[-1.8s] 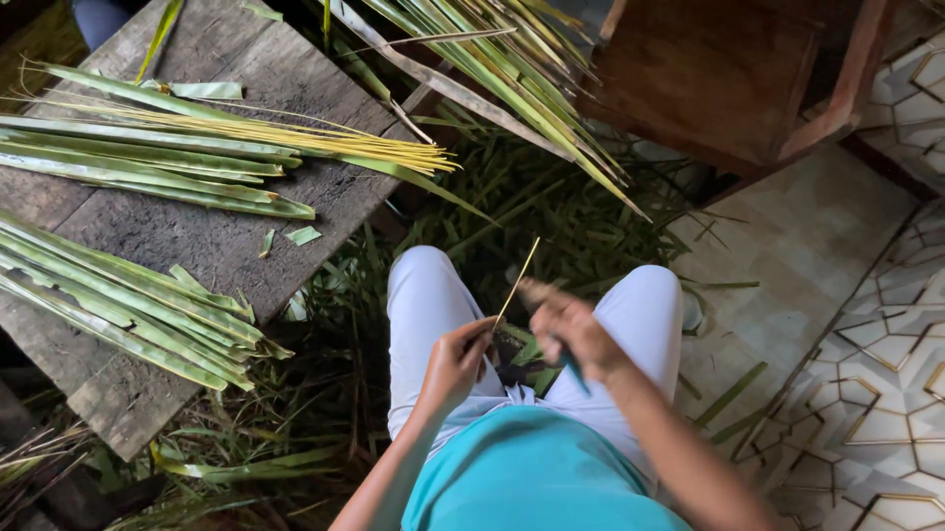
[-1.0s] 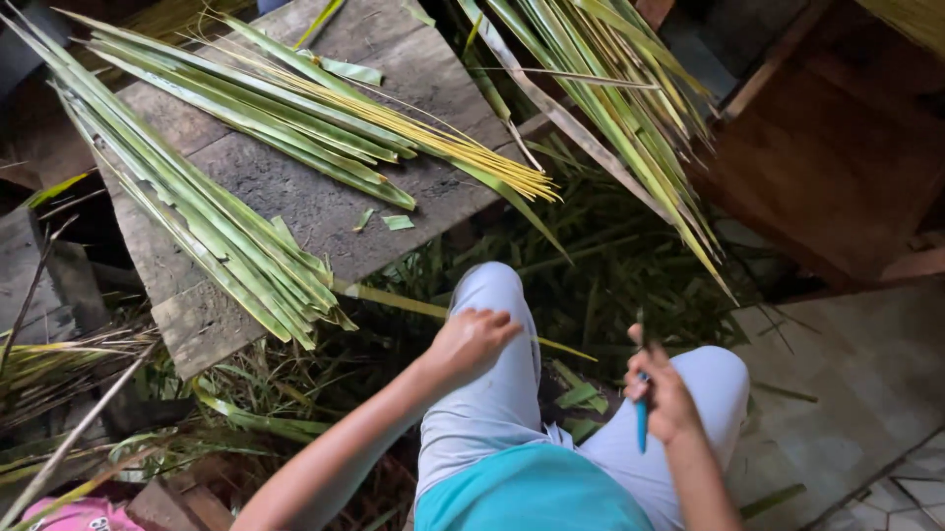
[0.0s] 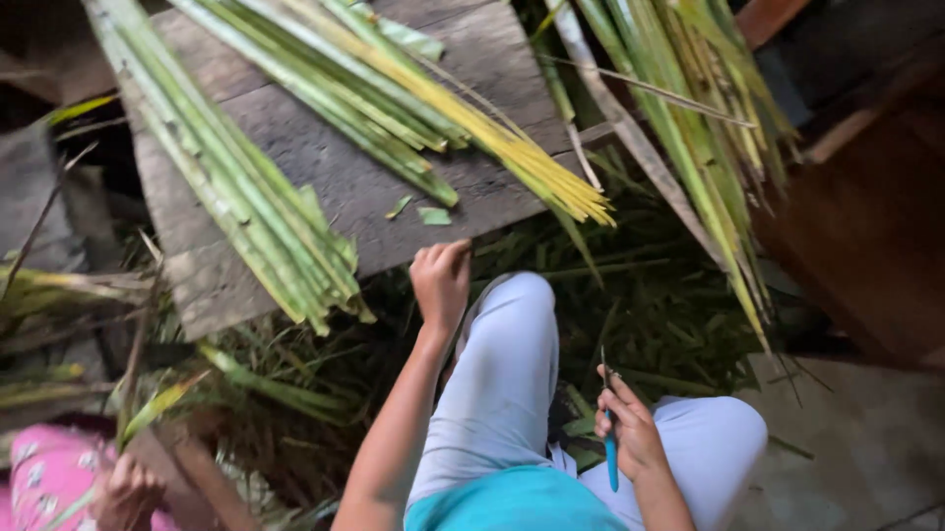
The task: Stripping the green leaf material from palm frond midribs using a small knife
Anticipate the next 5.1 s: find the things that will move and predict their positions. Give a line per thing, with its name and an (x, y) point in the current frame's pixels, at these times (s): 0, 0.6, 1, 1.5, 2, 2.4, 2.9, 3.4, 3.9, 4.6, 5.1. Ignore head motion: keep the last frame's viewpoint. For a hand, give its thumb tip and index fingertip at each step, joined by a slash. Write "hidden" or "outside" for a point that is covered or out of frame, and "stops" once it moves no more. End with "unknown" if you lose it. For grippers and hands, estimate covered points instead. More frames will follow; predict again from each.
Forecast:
small knife with teal handle: (608, 420) (599, 430) (601, 441) (608, 449) (630, 460) (656, 488) (671, 490) (672, 476) (730, 467) (701, 452) (741, 446)
long green palm leaflet: hidden (241, 151) (269, 147) (315, 131) (720, 204) (924, 347) (909, 357) (909, 383) (864, 352) (838, 334) (848, 361)
left hand: (465, 256)/(465, 243) (337, 243)/(295, 215) (342, 234)/(341, 213) (416, 267)/(398, 227) (548, 358)/(560, 338) (619, 423)/(638, 416) (641, 439)/(644, 451) (657, 453)/(657, 467) (654, 471)/(643, 484) (636, 452)/(630, 464) (590, 445)/(590, 446)
right hand: (606, 393)/(600, 366) (599, 403)/(592, 374) (603, 413)/(595, 384) (611, 422)/(603, 393) (633, 436)/(621, 402) (648, 455)/(658, 407) (662, 467)/(657, 441) (664, 475)/(665, 446) (724, 438)/(719, 419) (710, 419)/(713, 400) (759, 409)/(763, 388)

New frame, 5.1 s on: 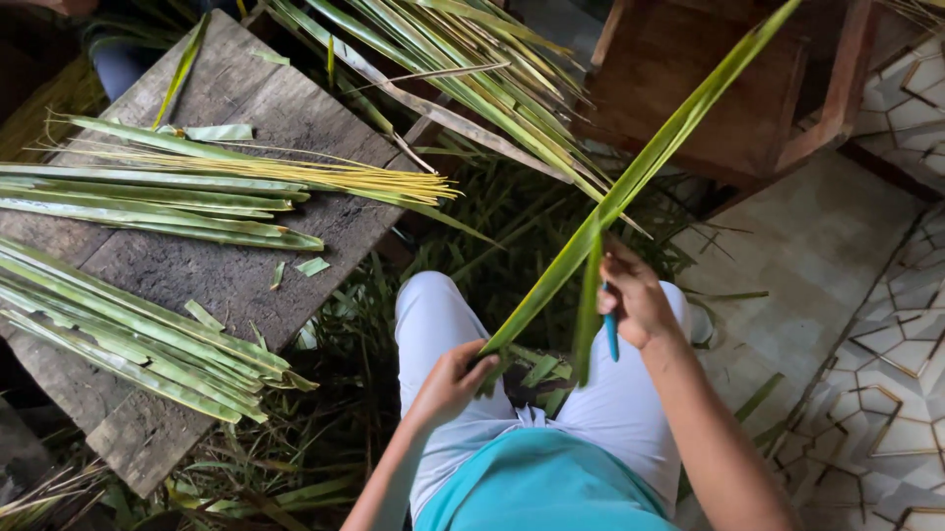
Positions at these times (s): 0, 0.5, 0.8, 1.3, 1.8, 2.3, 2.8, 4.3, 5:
small knife with teal handle: (607, 295) (575, 315) (597, 288) (578, 286) (606, 272) (572, 290) (622, 259) (569, 309) (542, 356)
long green palm leaflet: (628, 184) (595, 169) (612, 182) (565, 217) (541, 258) (519, 274) (469, 310) (500, 313) (521, 303)
left hand: (496, 365)/(499, 367) (513, 330)/(519, 298) (496, 336)/(502, 308) (537, 305)/(530, 286) (485, 321)/(486, 279) (520, 293)/(507, 291) (472, 324)/(471, 319) (483, 325)/(491, 322) (508, 321)/(510, 329)
right hand: (601, 259)/(597, 241) (563, 284)/(561, 260) (593, 256)/(592, 225) (567, 252)/(570, 221) (604, 234)/(608, 216) (564, 262)/(567, 234) (618, 235)/(625, 215) (564, 286)/(551, 255) (525, 330)/(520, 331)

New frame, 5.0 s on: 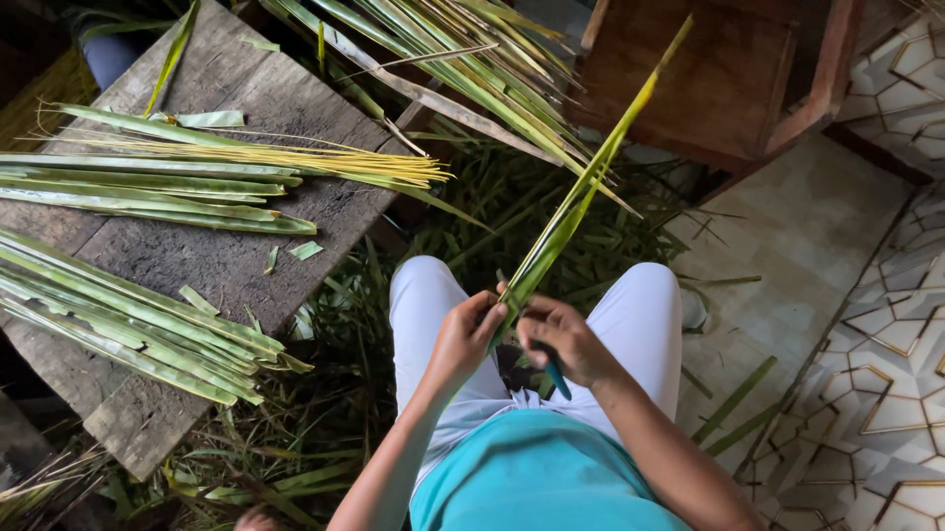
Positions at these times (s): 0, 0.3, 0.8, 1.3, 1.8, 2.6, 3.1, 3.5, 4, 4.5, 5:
small knife with teal handle: (537, 344) (528, 337) (541, 333) (528, 330) (545, 315) (527, 336) (531, 337) (551, 318) (529, 321) (551, 279) (568, 265)
long green palm leaflet: (517, 292) (506, 292) (510, 290) (508, 293) (495, 315) (508, 298) (496, 309) (491, 325) (488, 312) (442, 354) (419, 355)
left hand: (505, 310)/(506, 319) (507, 309)/(509, 316) (505, 298)/(510, 320) (504, 308)/(503, 316) (492, 322)/(492, 337) (498, 309)/(500, 311) (492, 325)/(492, 323) (486, 341)/(492, 336) (485, 331)/(487, 313) (448, 357)/(455, 327) (418, 369)/(424, 345)
right hand: (520, 318)/(516, 320) (512, 322)/(512, 327) (525, 319)/(526, 324) (512, 319)/(508, 292) (541, 284)/(534, 260) (514, 316)/(508, 293) (519, 315)/(509, 299) (540, 290)/(530, 265) (522, 303)/(512, 276) (547, 255)/(540, 229) (567, 237)/(559, 219)

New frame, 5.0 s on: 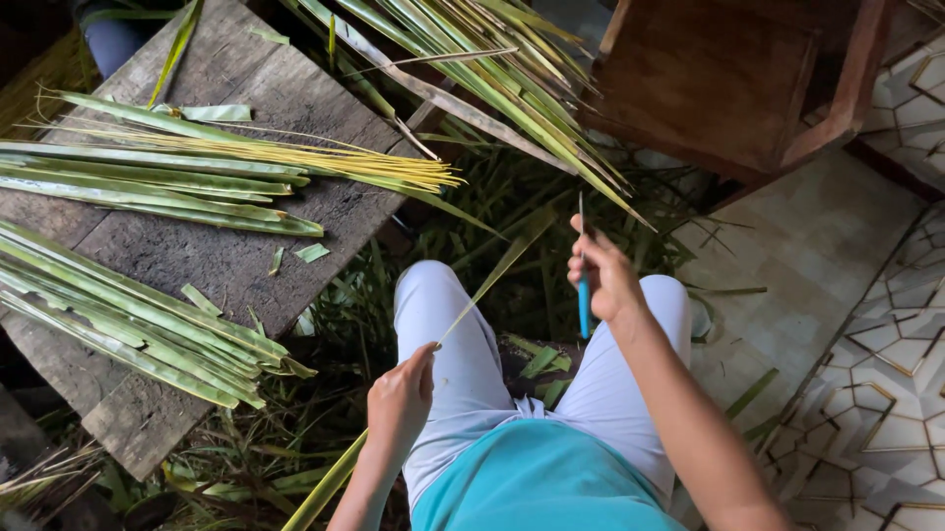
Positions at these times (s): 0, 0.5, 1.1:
small knife with teal handle: (582, 265) (541, 346) (590, 317)
long green palm leaflet: (428, 354) (481, 344) (434, 308)
left hand: (426, 368)/(433, 343) (496, 342)/(507, 340) (433, 306)/(447, 287)
right hand: (581, 237)/(574, 218) (530, 326)/(523, 291) (583, 291)/(574, 254)

